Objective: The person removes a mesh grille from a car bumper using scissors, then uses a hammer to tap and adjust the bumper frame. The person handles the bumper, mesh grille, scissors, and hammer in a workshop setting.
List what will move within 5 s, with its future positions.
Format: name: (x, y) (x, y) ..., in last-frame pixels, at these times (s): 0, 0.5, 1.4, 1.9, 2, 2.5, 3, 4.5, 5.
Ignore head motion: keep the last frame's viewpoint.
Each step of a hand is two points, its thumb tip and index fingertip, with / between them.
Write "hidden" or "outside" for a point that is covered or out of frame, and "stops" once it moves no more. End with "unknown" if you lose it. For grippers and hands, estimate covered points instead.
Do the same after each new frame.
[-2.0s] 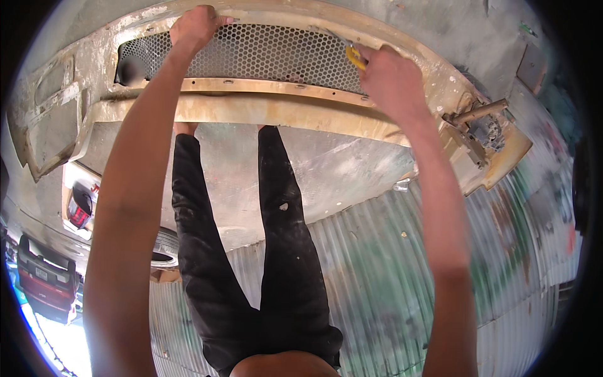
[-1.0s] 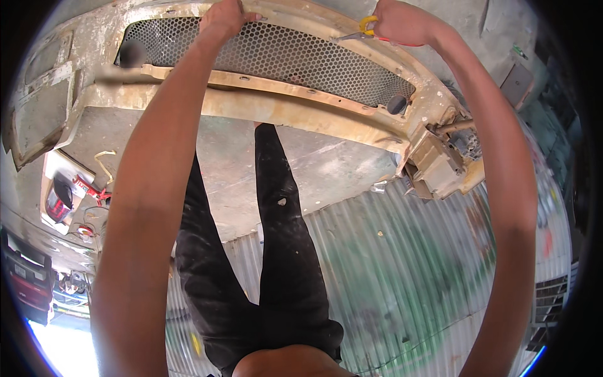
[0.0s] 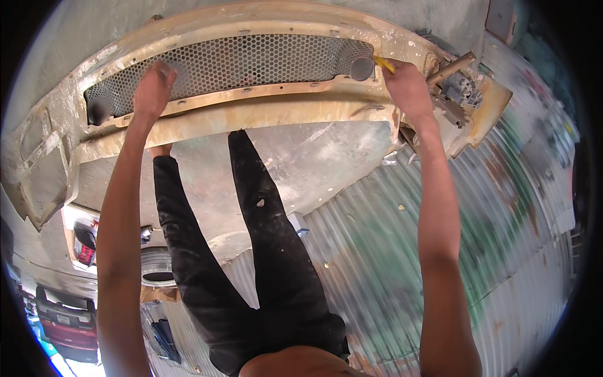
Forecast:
scissors with red and yellow handles: (380, 61) (361, 35) (365, 20) (367, 46) (374, 89) (324, 126) (361, 121) (362, 103) (353, 107)
left hand: (175, 69)/(166, 68) (273, 28)/(259, 15) (300, 32)/(281, 14) (258, 57)/(243, 44) (274, 59)/(258, 45) (326, 30)/(309, 15) (316, 26)/(303, 13) (246, 217)/(226, 205) (244, 211)/(226, 205)
right hand: (387, 65)/(389, 61) (380, 43)/(380, 38) (368, 13)/(371, 16) (370, 61)/(368, 51) (373, 97)/(375, 85) (328, 136)/(319, 131) (360, 127)/(357, 121) (366, 106)/(361, 105) (348, 118)/(356, 109)

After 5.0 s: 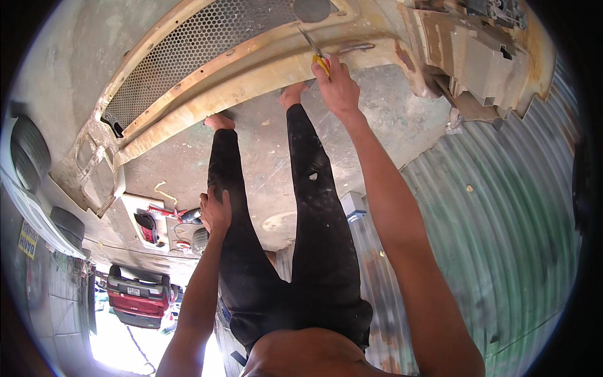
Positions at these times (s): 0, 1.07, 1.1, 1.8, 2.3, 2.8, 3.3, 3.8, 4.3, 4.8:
scissors with red and yellow handles: (318, 57) (302, 62) (302, 62) (321, 61) (354, 50) (353, 47) (355, 43) (358, 42) (347, 12) (350, 7)
right hand: (310, 72)/(329, 57) (299, 68)/(311, 54) (298, 67)/(310, 54) (317, 68)/(325, 61) (353, 57)/(364, 46) (350, 53)/(361, 44) (352, 46)/(359, 44) (354, 46)/(365, 42) (346, 11)/(357, 14) (346, 5)/(357, 13)

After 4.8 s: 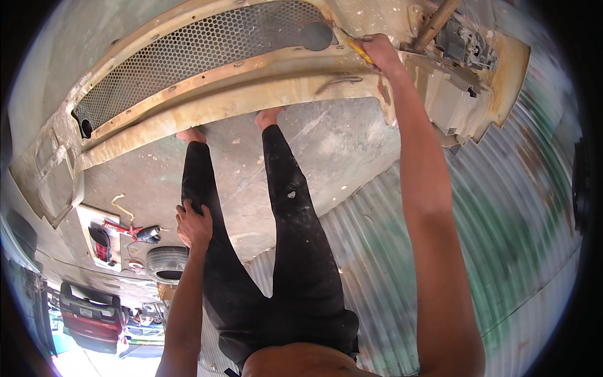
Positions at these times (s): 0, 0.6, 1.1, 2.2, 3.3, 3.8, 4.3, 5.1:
scissors with red and yellow handles: (352, 43) (364, 38) (357, 39) (364, 40) (368, 37) (369, 27) (371, 26) (364, 26)
right hand: (350, 41)/(356, 49) (366, 34)/(363, 42) (355, 30)/(354, 38) (366, 54)/(370, 39) (368, 29)/(368, 41) (372, 28)/(386, 32) (374, 24)/(386, 28) (368, 26)/(375, 27)

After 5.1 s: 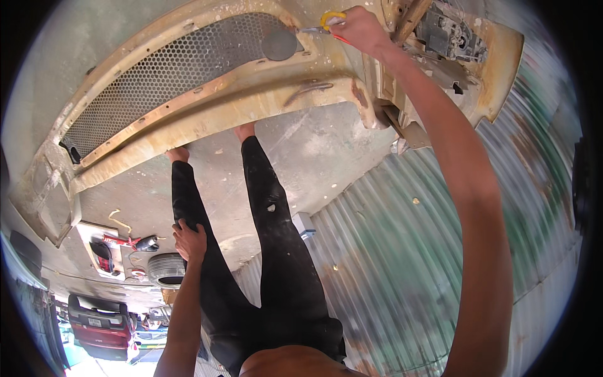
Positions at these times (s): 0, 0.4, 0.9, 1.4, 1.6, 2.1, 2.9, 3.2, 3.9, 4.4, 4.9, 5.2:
scissors with red and yellow handles: (329, 27) (333, 33) (334, 30) (328, 35) (323, 30) (248, 76) (173, 73) (168, 71) (156, 75) (223, 55) (89, 102) (98, 121)
left hand: (196, 225)/(183, 222) (194, 223)/(181, 220) (189, 221)/(176, 219) (182, 219)/(170, 217) (183, 218)/(171, 217) (184, 221)/(174, 220) (184, 226)/(175, 223) (186, 229)/(177, 225) (181, 226)/(171, 223) (181, 223)/(171, 220) (186, 225)/(176, 221) (191, 226)/(181, 223)
right hand: (332, 28)/(342, 27) (336, 34)/(346, 38) (338, 30)/(347, 36) (328, 34)/(338, 34) (325, 33)/(335, 34) (255, 87)/(260, 76) (174, 84)/(170, 67) (172, 79)/(166, 69) (159, 88)/(154, 77) (210, 50)/(217, 45) (68, 70)/(100, 84) (85, 106)/(113, 116)

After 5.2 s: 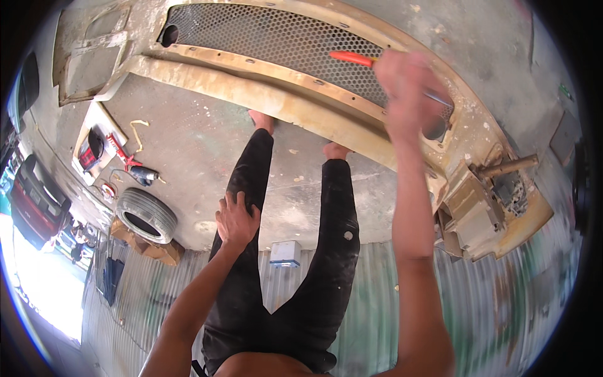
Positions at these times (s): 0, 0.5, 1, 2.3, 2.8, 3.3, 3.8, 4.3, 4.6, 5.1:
scissors with red and yellow handles: (375, 66) (397, 110) (430, 120) (425, 187) (429, 187) (449, 154) (440, 121) (405, 206) (369, 233) (342, 238)
honeycomb mesh grille: (309, 45) (309, 45) (309, 45) (309, 45) (309, 45) (309, 45) (309, 45) (309, 45) (309, 45) (310, 64)
left hand: (252, 208)/(241, 196) (247, 203)/(238, 192) (248, 202)/(238, 190) (244, 200)/(234, 189) (250, 202)/(240, 191) (248, 203)/(239, 192) (249, 206)/(240, 195) (251, 202)/(241, 190) (248, 203)/(237, 193) (260, 28)/(258, 18)
right hand: (403, 50)/(389, 84) (421, 93)/(398, 118) (454, 117)/(435, 134) (441, 162)/(437, 166) (438, 153)/(432, 160) (455, 150)/(442, 159) (421, 111)/(421, 119) (375, 175)/(380, 180) (341, 213)/(347, 215) (322, 228)/(319, 231)

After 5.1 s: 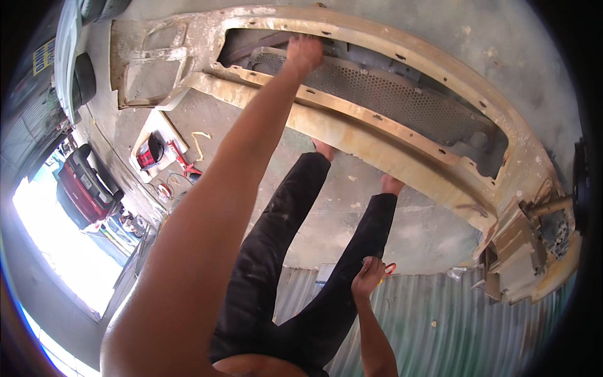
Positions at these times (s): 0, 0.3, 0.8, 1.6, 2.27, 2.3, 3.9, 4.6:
scissors with red and yellow handles: (386, 270) (378, 273) (382, 269) (416, 260) (422, 236) (415, 239) (320, 188) (213, 211)
honeycomb mesh grille: (369, 91) (379, 99) (387, 95) (366, 63) (90, 323) (84, 323) (266, 312) (287, 298)
left hand: (318, 55)/(315, 44) (306, 57)/(305, 55) (280, 69)/(292, 64) (285, 55)/(315, 44) (36, 273)/(32, 272) (32, 272)/(29, 269) (246, 321)/(242, 319) (262, 306)/(262, 307)
right hand: (368, 259)/(365, 261) (363, 258)/(362, 258) (372, 257)/(372, 257) (406, 259)/(402, 260) (421, 261)/(425, 247) (423, 264)/(427, 249) (291, 271)/(301, 248) (473, 261)/(475, 256)

